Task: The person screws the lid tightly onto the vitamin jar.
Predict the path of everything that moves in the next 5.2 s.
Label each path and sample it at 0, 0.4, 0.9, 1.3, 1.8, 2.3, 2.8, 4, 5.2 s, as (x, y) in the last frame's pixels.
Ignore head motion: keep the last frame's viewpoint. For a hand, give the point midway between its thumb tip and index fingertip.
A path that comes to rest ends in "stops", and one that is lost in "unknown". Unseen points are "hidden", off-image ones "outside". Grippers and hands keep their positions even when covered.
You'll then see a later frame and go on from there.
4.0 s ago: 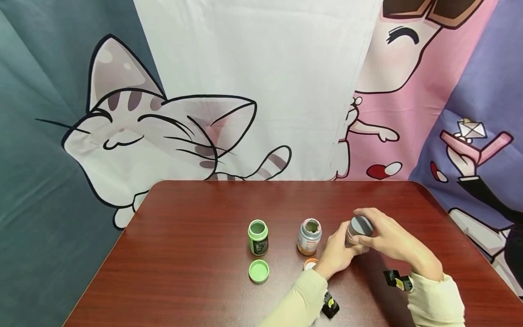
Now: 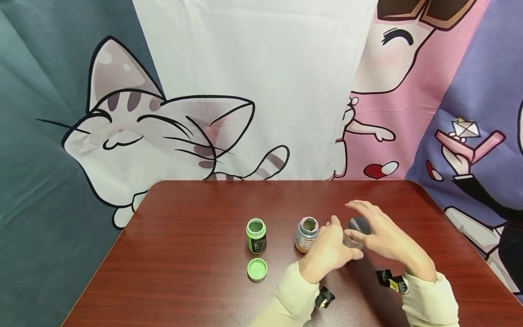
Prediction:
gray jar lid with orange inner rim: (309, 264) (309, 264) (309, 264) (308, 267) (320, 250) (322, 233) (309, 224) stops
left hand: (349, 233) (328, 217) (312, 222) (312, 235) (310, 241) (313, 242) (313, 240) (311, 241) (309, 245)
right hand: (346, 222) (327, 253) (312, 280) (310, 279) (322, 257) (315, 233) (304, 225) (305, 227) (303, 222)

